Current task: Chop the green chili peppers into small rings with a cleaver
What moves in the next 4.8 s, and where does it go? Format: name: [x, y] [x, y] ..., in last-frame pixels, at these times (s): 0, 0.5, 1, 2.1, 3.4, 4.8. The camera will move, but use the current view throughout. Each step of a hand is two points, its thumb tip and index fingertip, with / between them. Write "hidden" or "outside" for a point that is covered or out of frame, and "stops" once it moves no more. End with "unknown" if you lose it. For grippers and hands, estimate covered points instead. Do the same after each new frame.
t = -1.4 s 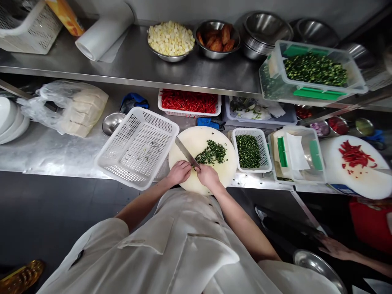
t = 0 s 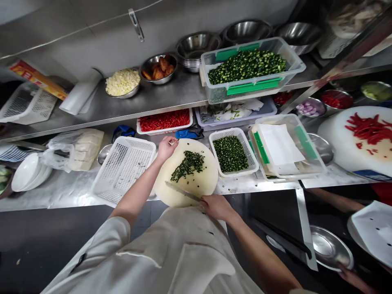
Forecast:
steel cleaver: [186, 194] [184, 166] [176, 162] hidden [194, 173] [250, 161]
small pile of chopped green chili rings: [189, 164] [189, 164] [189, 164] [199, 174] [197, 166] [334, 152]
left hand: [176, 142]/[177, 142] [178, 177]/[178, 177] [180, 178]/[180, 176] [197, 180]/[198, 163] [199, 160]/[198, 153] [216, 154]/[215, 153]
right hand: [202, 201]/[203, 204] [195, 179]/[197, 182] [188, 176]/[190, 178] unknown

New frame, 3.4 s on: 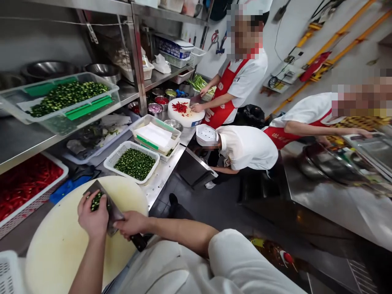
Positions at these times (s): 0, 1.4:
steel cleaver: [110, 211] [148, 157]
small pile of chopped green chili rings: [96, 201] [173, 124]
left hand: [102, 195]/[96, 190] [119, 175]/[119, 175]
right hand: [113, 226]/[118, 228] [157, 165]/[162, 171]

